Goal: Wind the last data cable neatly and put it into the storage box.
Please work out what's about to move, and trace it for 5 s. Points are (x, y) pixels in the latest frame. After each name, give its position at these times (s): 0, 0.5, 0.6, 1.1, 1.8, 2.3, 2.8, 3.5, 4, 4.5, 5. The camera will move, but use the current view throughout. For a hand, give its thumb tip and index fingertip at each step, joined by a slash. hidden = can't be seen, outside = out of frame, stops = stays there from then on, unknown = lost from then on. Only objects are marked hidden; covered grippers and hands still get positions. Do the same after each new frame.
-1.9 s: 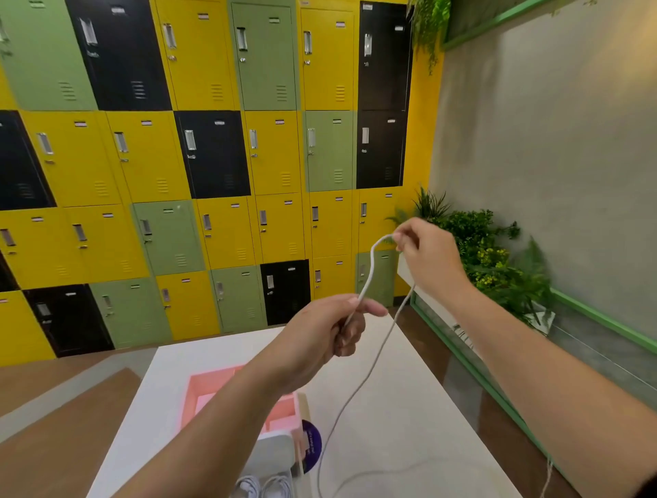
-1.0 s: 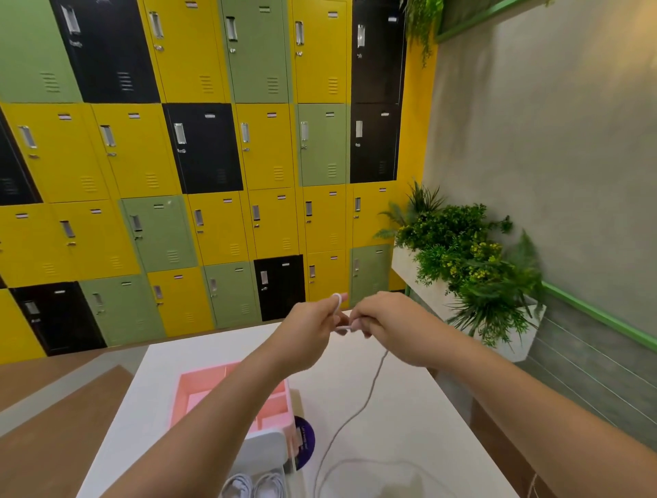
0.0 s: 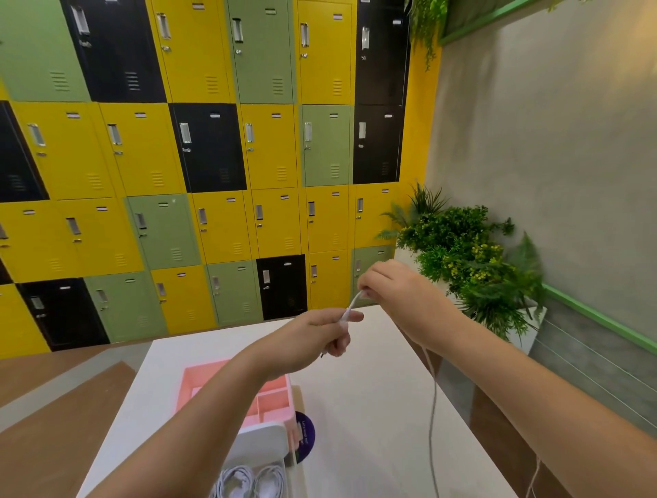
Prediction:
white data cable: (351, 306) (332, 281) (330, 285) (320, 295) (334, 310) (339, 300) (332, 282) (336, 301) (340, 316) (343, 294) (333, 282)
left hand: (344, 321)/(360, 323) (331, 287)/(355, 288) (333, 292)/(353, 276) (323, 305)/(332, 287) (336, 315)/(348, 332) (334, 296)/(350, 334) (337, 287)/(353, 281) (345, 311)/(355, 302) (344, 319)/(361, 316) (347, 294)/(353, 331) (341, 287)/(366, 289)
right hand: (364, 294)/(363, 293) (359, 299)/(359, 309) (354, 314)/(350, 324) (330, 341)/(326, 338) (352, 281)/(361, 286) (360, 274)/(365, 282) (343, 328)/(348, 350) (357, 315)/(358, 319) (364, 287)/(365, 288) (377, 277)/(378, 288) (358, 338)/(352, 351)

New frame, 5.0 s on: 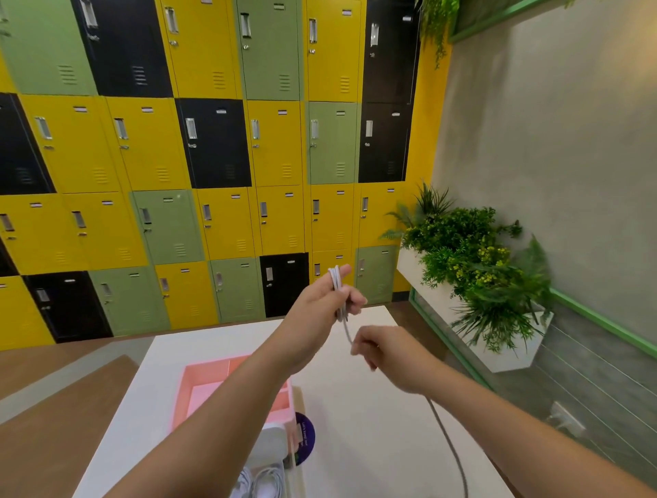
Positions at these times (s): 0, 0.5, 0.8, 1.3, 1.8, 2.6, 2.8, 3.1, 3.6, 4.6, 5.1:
white data cable: (337, 284) (336, 314) (347, 329) (352, 340) (353, 344) (358, 341) (358, 341) (362, 331) (360, 331) (351, 331) (351, 331)
left hand: (345, 290)/(371, 293) (341, 320)/(348, 317) (357, 337)/(364, 329) (362, 343)/(361, 352) (363, 327)/(372, 351) (355, 304)/(348, 337) (356, 309)/(349, 342) (355, 309)/(358, 343) (350, 307)/(356, 334) (346, 311)/(344, 329) (343, 311)/(347, 330)
right hand: (361, 342)/(355, 356) (356, 349)/(357, 347) (367, 330)/(363, 332) (378, 338)/(379, 332) (372, 318)/(369, 325) (362, 324)/(348, 319) (358, 346)/(343, 326) (363, 339)/(353, 323) (349, 346)/(352, 316) (357, 325)/(351, 302) (358, 332)/(359, 343)

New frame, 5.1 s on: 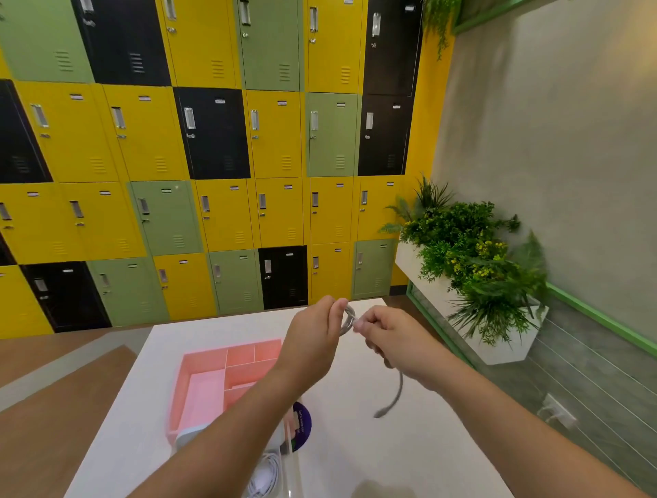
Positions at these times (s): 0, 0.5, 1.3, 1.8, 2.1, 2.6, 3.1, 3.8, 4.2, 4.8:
white data cable: (348, 319) (338, 328) (348, 338) (353, 345) (353, 344) (350, 338) (344, 340) (343, 344) (335, 341) (342, 352)
left hand: (341, 300)/(344, 319) (329, 297)/(333, 321) (341, 301)/(344, 326) (359, 312)/(350, 339) (352, 303)/(348, 334) (346, 295)/(348, 328) (338, 302)/(338, 326) (337, 311)/(338, 329) (337, 314)/(333, 328) (339, 313)/(343, 336)
right hand: (355, 320)/(355, 332) (341, 334)/(345, 345) (358, 332)/(353, 343) (374, 299)/(365, 293) (360, 323)/(346, 304) (348, 336)/(342, 336) (347, 334)/(351, 317) (347, 331)/(343, 351) (356, 327)/(349, 349) (354, 331)/(348, 349)

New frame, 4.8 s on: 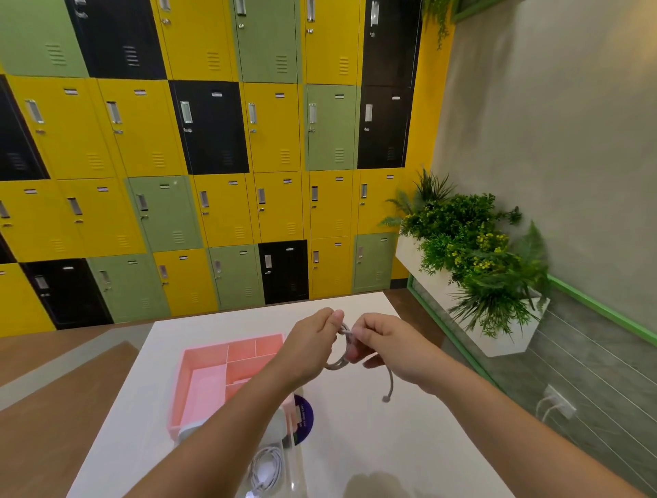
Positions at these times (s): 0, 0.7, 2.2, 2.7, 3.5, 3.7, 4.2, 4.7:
white data cable: (343, 347) (349, 356) (353, 337) (355, 338) (357, 335) (354, 336) (357, 343) (362, 343)
left hand: (340, 308)/(344, 330) (354, 325)/(346, 346) (345, 308)/(352, 305) (350, 312)/(345, 320) (355, 309)/(354, 329) (355, 311)/(357, 330) (350, 329)/(351, 324) (350, 325)/(350, 324)
right hand: (355, 326)/(349, 343) (364, 321)/(357, 341) (355, 327)/(352, 313) (355, 322)/(360, 289) (358, 322)/(357, 291) (359, 321)/(359, 293) (353, 327)/(345, 312) (355, 326)/(348, 313)

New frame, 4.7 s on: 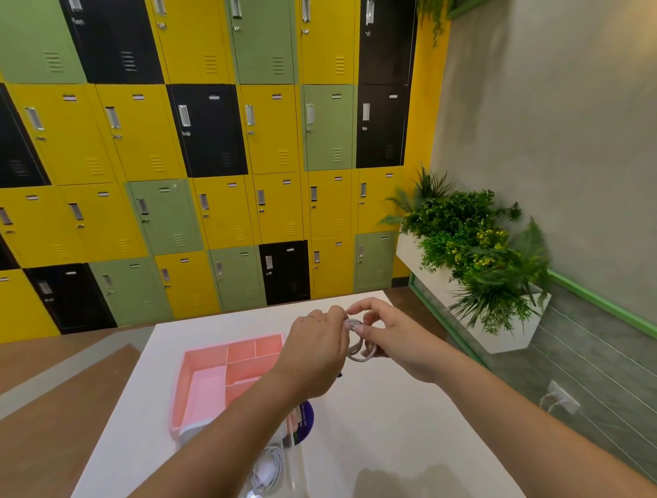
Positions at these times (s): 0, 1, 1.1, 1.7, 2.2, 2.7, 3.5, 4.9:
white data cable: (357, 342) (341, 338) (347, 335) (352, 317) (356, 343) (345, 329) stops
left hand: (345, 324)/(346, 323) (344, 318)/(337, 333) (344, 310)/(340, 330) (337, 294)/(345, 314) (349, 319)/(352, 315) (340, 306)/(346, 326) (343, 323)/(344, 322) (339, 305)/(350, 315)
right hand: (350, 325)/(343, 312) (376, 309)/(365, 314) (372, 310)/(365, 313) (350, 316)/(342, 308) (351, 332)/(349, 298) (348, 337)/(351, 301) (357, 327)/(353, 314) (358, 326)/(355, 305)

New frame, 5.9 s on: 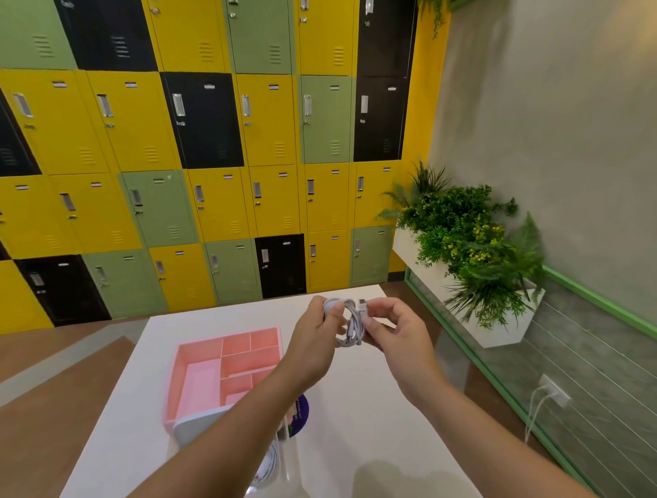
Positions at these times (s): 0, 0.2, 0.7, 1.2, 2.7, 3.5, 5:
white data cable: (349, 322) (350, 328) (353, 326) (353, 333) (340, 348) (334, 351) (255, 454)
left hand: (338, 299)/(344, 312) (335, 298)/(343, 320) (345, 311)/(358, 296) (349, 327)/(351, 303) (337, 335)/(344, 323) (330, 336)/(337, 330) (220, 467)/(235, 435)
right hand: (364, 317)/(362, 307) (358, 323)/(351, 315) (354, 317)/(367, 318) (356, 321)/(349, 313) (335, 350)/(339, 340) (332, 355)/(337, 344) (259, 469)/(254, 454)

